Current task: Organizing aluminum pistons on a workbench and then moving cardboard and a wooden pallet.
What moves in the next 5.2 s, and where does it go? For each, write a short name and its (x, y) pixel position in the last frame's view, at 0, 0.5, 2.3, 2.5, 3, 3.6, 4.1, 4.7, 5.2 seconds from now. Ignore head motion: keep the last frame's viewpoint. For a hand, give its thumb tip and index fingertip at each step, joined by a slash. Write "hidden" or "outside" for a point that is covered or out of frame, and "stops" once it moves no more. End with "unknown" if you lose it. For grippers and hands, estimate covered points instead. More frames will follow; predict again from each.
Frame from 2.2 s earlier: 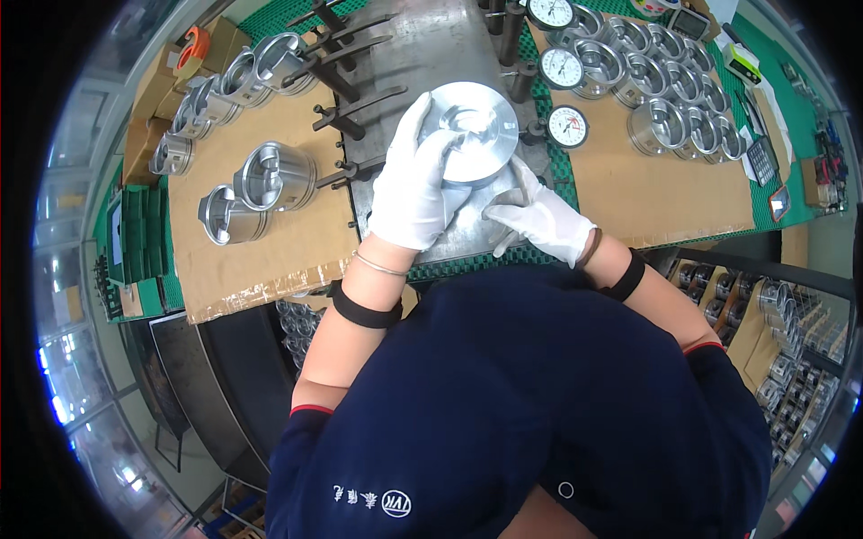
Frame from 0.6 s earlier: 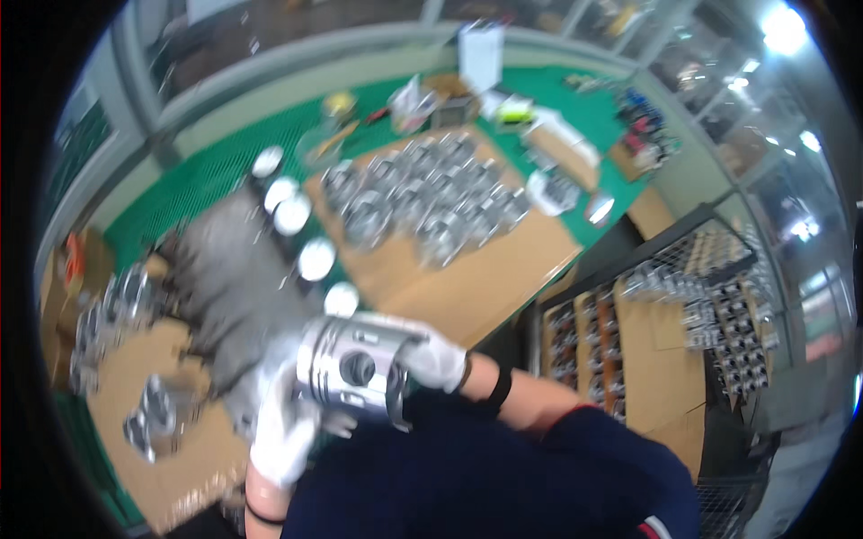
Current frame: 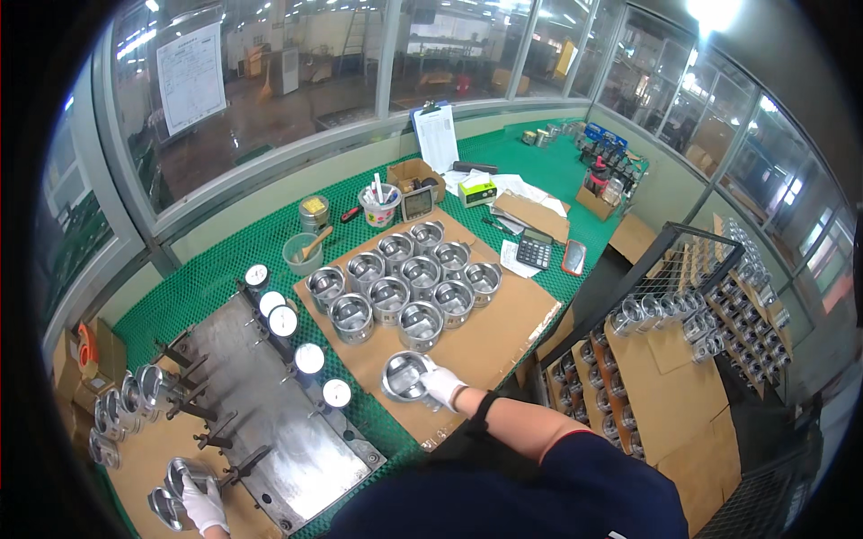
aluminum piston: (407, 377) (380, 357) stops
aluminum piston: (190, 480) (210, 506) (297, 439) (295, 433) (291, 421) (289, 419) (286, 419) (306, 449) (477, 343)
left hand: (206, 484)/(179, 469) (209, 493)/(190, 486) (311, 465)/(282, 450) (309, 456)/(281, 441) (304, 447)/(276, 427) (300, 445)/(277, 429) (296, 445)/(269, 432) (298, 460)/(275, 440) (183, 469)/(160, 456)
right hand: (418, 375)/(413, 380) (384, 359)/(385, 359) (340, 468)/(325, 439) (336, 470)/(324, 432) (333, 458)/(322, 424) (334, 459)/(326, 420) (331, 460)/(323, 421) (342, 479)/(311, 428) (493, 341)/(488, 358)

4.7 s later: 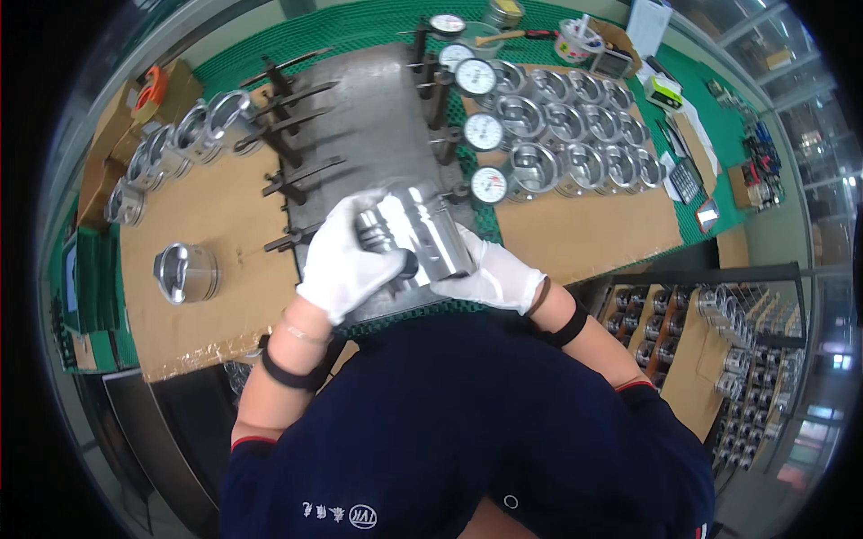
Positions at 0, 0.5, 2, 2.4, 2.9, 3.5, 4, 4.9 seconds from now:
aluminum piston: (415, 237) (628, 222) (652, 213) stops
aluminum piston: (187, 272) (187, 272) (392, 269) (397, 243) (400, 193) (397, 189) (371, 195) (618, 227)
left hand: (396, 247)/(378, 211) (219, 224)/(195, 205) (366, 313)/(325, 258) (391, 278)/(378, 243) (393, 237)/(387, 195) (392, 232)/(386, 191) (383, 228)/(382, 184) (460, 283)/(455, 256)
right hand: (436, 291)/(430, 213) (641, 231)/(624, 243) (408, 315)/(404, 213) (413, 284)/(414, 209) (419, 268)/(436, 216) (415, 264)/(434, 211) (421, 279)/(417, 251) (631, 233)/(617, 237)

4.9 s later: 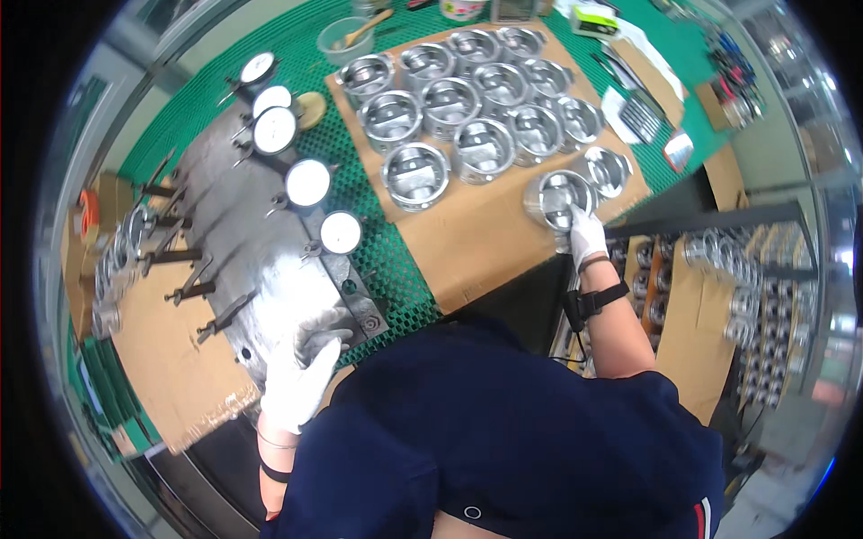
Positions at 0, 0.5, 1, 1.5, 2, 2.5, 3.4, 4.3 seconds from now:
aluminum piston: (560, 199) (566, 177) (556, 144) hidden hidden hidden hidden hidden
left hand: (337, 346)/(332, 316) (352, 391)/(337, 385) (401, 484)/(402, 486) (442, 512)/(445, 511) (490, 521)/(495, 517) outside/(480, 536) outside outside
right hand: (576, 203)/(563, 210) (584, 167)/(574, 174) (540, 219)/(551, 216) (349, 361)/(356, 353) (339, 416)/(341, 405) (425, 388)/(418, 384) (481, 493)/(488, 485) (394, 536)/(387, 527)

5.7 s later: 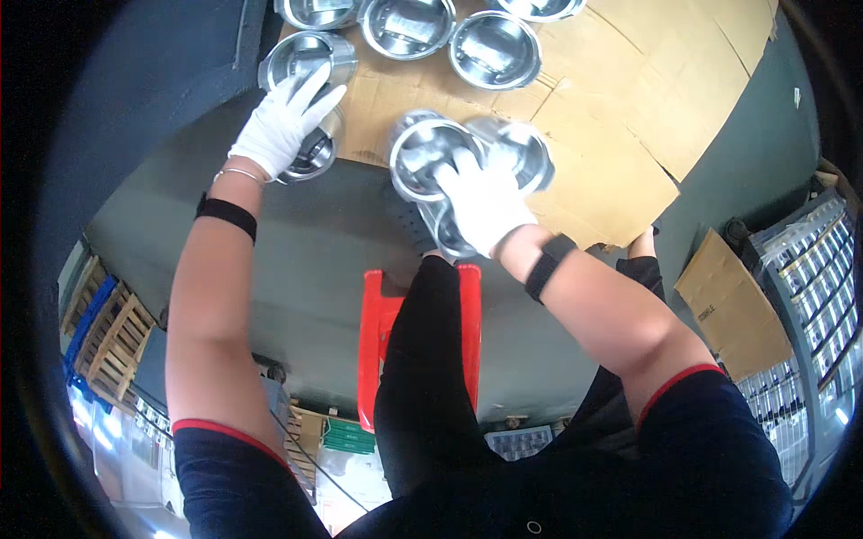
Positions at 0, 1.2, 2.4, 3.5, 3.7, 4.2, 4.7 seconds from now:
bunch of three aluminum pistons: (468, 175) (624, 247) (808, 301) hidden hidden hidden hidden
bunch of three aluminum pistons: (309, 81) (488, 97) (446, 370) hidden hidden hidden hidden
left hand: (302, 116)/(339, 86) (490, 141)/(466, 65) (445, 358)/(372, 276) unknown
right hand: (454, 191)/(445, 177) (610, 263)/(625, 246) (794, 308)/(803, 295) unknown

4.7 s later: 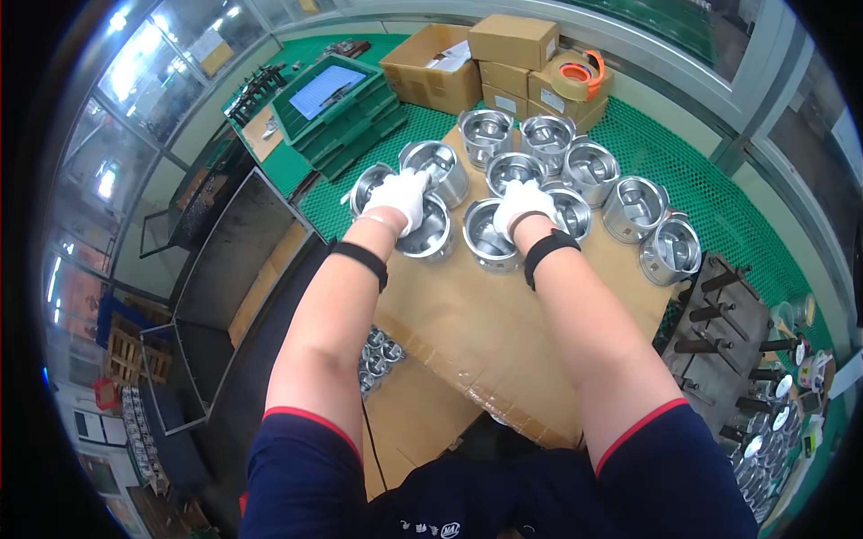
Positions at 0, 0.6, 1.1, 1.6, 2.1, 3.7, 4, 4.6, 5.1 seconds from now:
bunch of three aluminum pistons: (410, 198) (426, 190) stops
left hand: (415, 204)/(425, 186) (369, 371)/(351, 337) outside/(366, 537) outside outside (317, 432)/(314, 418) (318, 431)/(312, 415) (321, 430)/(314, 420) (326, 434)/(316, 433)
right hand: (504, 210)/(515, 192) (497, 209)/(513, 178) (492, 379)/(493, 341) (515, 339)/(516, 303) (367, 383)/(355, 351) (328, 416)/(336, 402) (324, 410)/(330, 400) (331, 408)/(340, 393) (335, 418)/(348, 402)

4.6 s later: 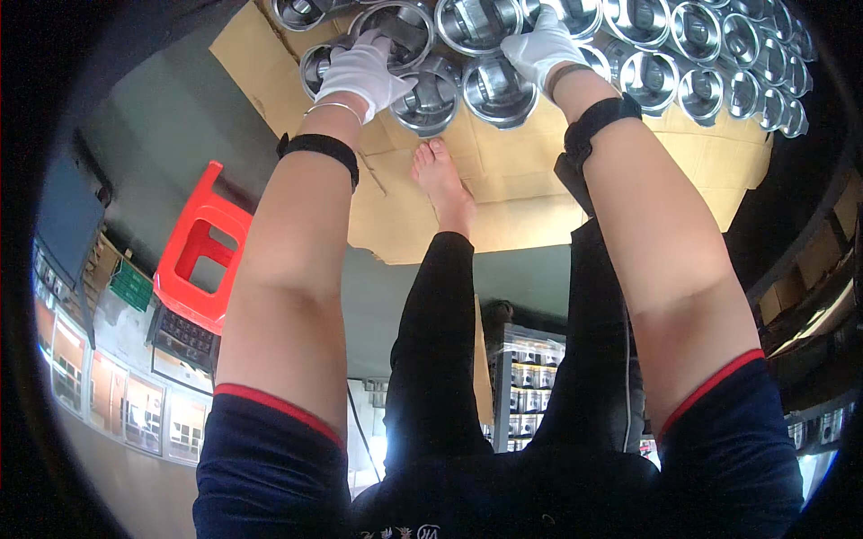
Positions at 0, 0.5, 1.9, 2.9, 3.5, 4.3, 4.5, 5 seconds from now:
bunch of three aluminum pistons: (545, 57) (539, 75) (770, 448) (816, 415) (819, 427) stops
bunch of three aluminum pistons: (380, 67) (387, 91) (356, 409) hidden hidden (797, 453) stops
left hand: (403, 82)/(375, 41) (413, 97)/(366, 82) (366, 411)/(358, 377) unknown
right hand: (504, 42)/(541, 11) (509, 81)/(559, 52) (767, 457)/(799, 437) (819, 421)/(820, 414) (822, 433)/(827, 426) (729, 483)/(736, 472) (746, 473)/(753, 457) (788, 465)/(803, 442)

